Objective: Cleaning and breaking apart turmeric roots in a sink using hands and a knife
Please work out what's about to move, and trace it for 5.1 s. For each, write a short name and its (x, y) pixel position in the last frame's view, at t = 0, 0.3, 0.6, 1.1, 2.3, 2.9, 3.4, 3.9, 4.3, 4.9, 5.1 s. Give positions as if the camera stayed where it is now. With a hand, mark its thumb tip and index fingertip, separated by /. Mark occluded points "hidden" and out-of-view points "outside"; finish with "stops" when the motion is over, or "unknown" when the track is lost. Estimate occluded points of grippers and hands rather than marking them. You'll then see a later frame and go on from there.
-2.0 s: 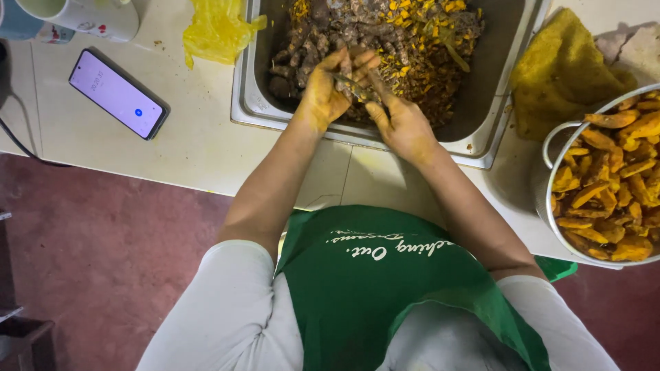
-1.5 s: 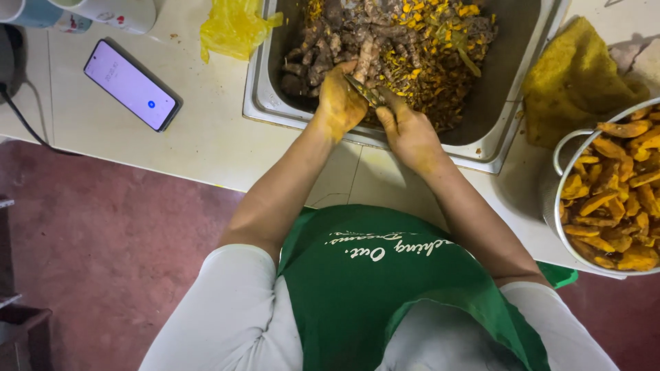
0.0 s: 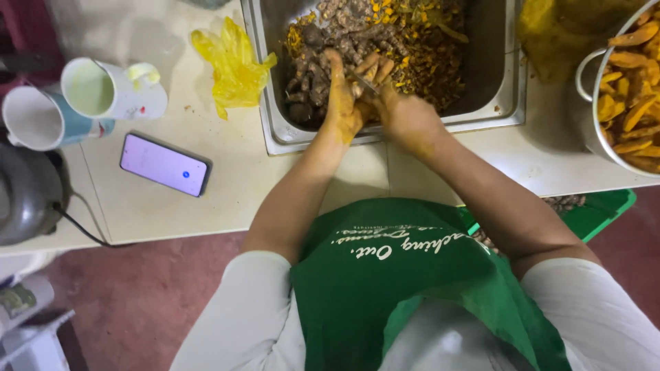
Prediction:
small kitchen knife: (368, 85) (375, 89) (373, 92) (385, 91) (389, 89) (397, 80) (383, 79) (386, 75) (386, 77) (385, 80) (394, 74)
turmeric root piece: (360, 89) (358, 85) (368, 77) (376, 76) (375, 76) (384, 64) (369, 67) (372, 71) (376, 68) stops
left hand: (329, 53)/(379, 57) (322, 52)/(376, 53) (323, 45)/(381, 53) (339, 39)/(389, 54) (345, 31)/(393, 54) (375, 72)/(386, 31) (355, 40)/(382, 38) (340, 40)/(383, 51) (344, 34)/(390, 47) (348, 30)/(390, 48) (356, 30)/(391, 46)
right hand: (376, 103)/(387, 98) (375, 96)/(384, 97) (379, 103)/(388, 110) (389, 104)/(399, 106) (391, 99)/(397, 105) (400, 87)/(403, 87) (382, 91)/(388, 94) (395, 88)/(396, 91) (392, 96)/(394, 91) (391, 93)/(388, 83) (384, 102)/(387, 94)

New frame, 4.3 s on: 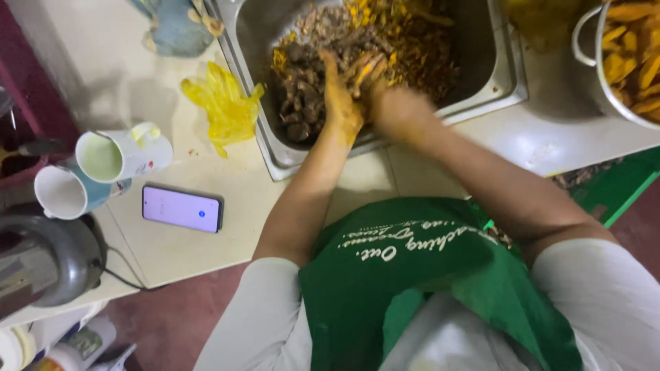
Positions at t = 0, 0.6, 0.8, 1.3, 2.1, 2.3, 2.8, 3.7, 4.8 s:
small kitchen knife: (371, 87) (371, 90) (379, 82) (399, 61) (384, 85) (385, 83) (372, 74) (366, 78) (367, 89)
turmeric root piece: (361, 78) (361, 77) (364, 76) (366, 65) (366, 83) (364, 83) (348, 92) (359, 106) (348, 105)
left hand: (322, 54)/(371, 55) (323, 52)/(370, 57) (331, 49)/(371, 54) (371, 82)/(364, 45) (371, 98)/(360, 59) (369, 98)/(358, 58) (353, 104)/(349, 74) (365, 118)/(355, 91) (343, 109)/(344, 115)
right hand: (381, 104)/(382, 98) (380, 102)/(375, 91) (374, 112)/(376, 101) (397, 70)/(409, 75) (385, 94)/(394, 100) (384, 85)/(394, 92) (373, 80)/(380, 49) (364, 71)/(368, 80) (362, 99)/(369, 65)

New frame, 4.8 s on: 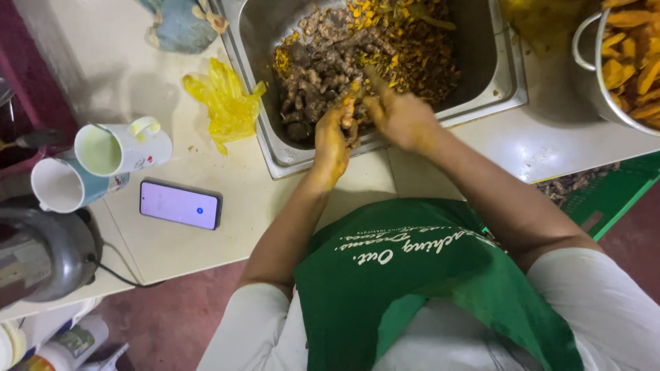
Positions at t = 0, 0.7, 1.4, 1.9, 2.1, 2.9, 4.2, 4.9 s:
small kitchen knife: (369, 89) (358, 85) (362, 92) (345, 99) (347, 97) (362, 103) (354, 114) (356, 108)
turmeric root piece: (350, 105) (351, 111) (351, 94) (341, 87) (339, 88) (357, 98) (352, 103) (350, 112)
right hand: (363, 98)/(371, 65) (353, 87)/(359, 73) (351, 98)/(366, 94) (345, 103)/(358, 92) (344, 102)/(361, 103) (364, 104)/(378, 113) (355, 115)/(364, 90) (350, 83)/(360, 88)

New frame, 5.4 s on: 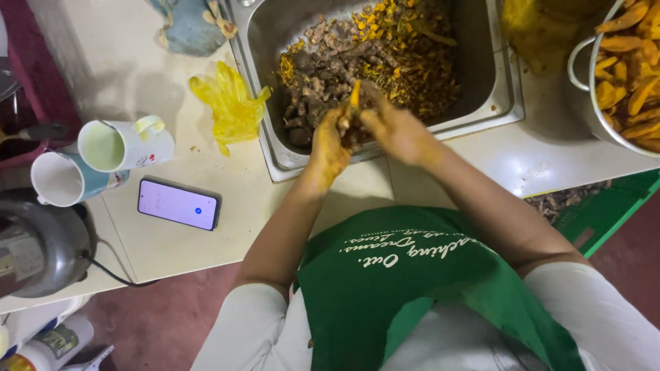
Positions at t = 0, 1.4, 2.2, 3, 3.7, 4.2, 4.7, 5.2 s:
small kitchen knife: (361, 109) (388, 73) (387, 71) (383, 81) (360, 106) (368, 94) (398, 101) (353, 117)
turmeric root piece: (353, 103) (363, 114) (376, 128) (372, 119) (362, 116) (373, 126) (369, 123) (346, 124)
left hand: (343, 106)/(346, 122) (350, 103)/(362, 121) (366, 128)/(370, 139) (360, 121)/(369, 131) (363, 122)/(366, 120) (365, 127)/(368, 131) (362, 113)/(360, 101) (336, 81)/(342, 87)
right hand: (358, 110)/(364, 89) (383, 71)/(392, 76) (387, 73)/(394, 52) (377, 83)/(389, 76) (365, 112)/(373, 90) (369, 96)/(377, 106) (373, 114)/(378, 113) (358, 125)/(357, 84)

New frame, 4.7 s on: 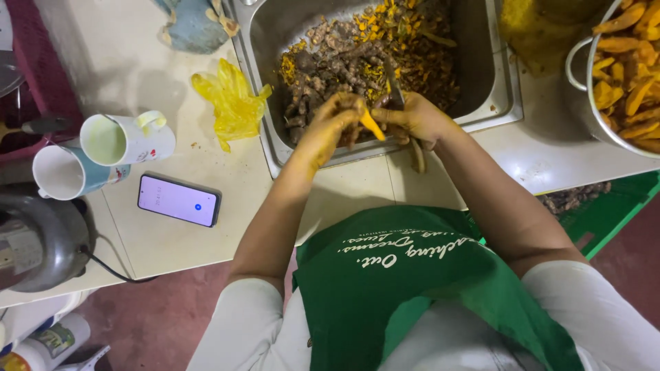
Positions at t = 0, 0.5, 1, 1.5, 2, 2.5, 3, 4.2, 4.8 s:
small kitchen knife: (398, 101) (353, 115) (356, 108) (346, 126) (353, 120) (392, 121) (354, 121) (367, 105) (362, 123)
turmeric root piece: (369, 123) (347, 124) (354, 131) (350, 130) (355, 133) (358, 120) (347, 116) (357, 128) (359, 129)
left hand: (362, 112)/(361, 100) (337, 80)/(344, 87) (348, 86)/(360, 100) (335, 87)/(346, 91) (340, 83)/(356, 98) (347, 91)/(351, 96) (339, 92)/(350, 98) (358, 110)/(363, 124) (356, 113)/(366, 125)
right hand: (373, 114)/(378, 113) (358, 123)/(358, 83) (358, 112)/(356, 88) (351, 125)/(343, 93) (357, 127)/(349, 107) (388, 97)/(378, 124) (352, 126)/(360, 86) (367, 112)/(365, 102) (365, 129)/(361, 99)

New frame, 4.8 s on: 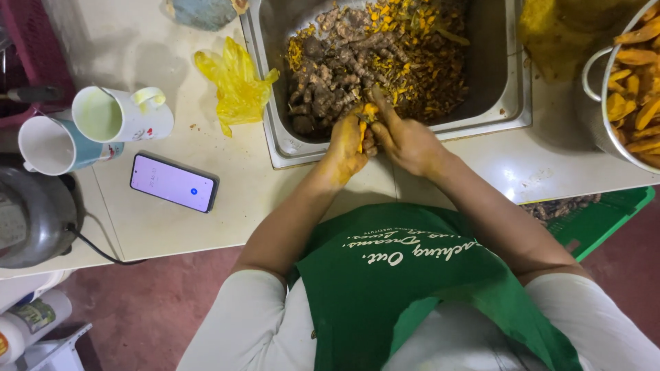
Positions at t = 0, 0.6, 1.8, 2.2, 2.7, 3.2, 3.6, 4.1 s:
small kitchen knife: (370, 118) (366, 117) (370, 118) (386, 105) (381, 116) (381, 105) (413, 156) (374, 127)
turmeric root piece: (365, 124) (363, 125) (368, 127) (389, 129) (380, 117) (383, 115) (377, 126) (372, 119)
left hand: (364, 107)/(373, 120) (364, 110)/(370, 122) (368, 108)/(378, 119) (375, 109)/(385, 123) (375, 102)/(388, 112) (373, 92)/(389, 101) (373, 111)/(386, 121) (365, 99)/(376, 118)
right hand: (374, 125)/(372, 93) (373, 125)/(368, 103) (378, 127)/(378, 93) (385, 110)/(386, 99) (378, 123)/(382, 93) (382, 110)/(387, 92) (380, 99)/(389, 102) (380, 136)/(387, 103)

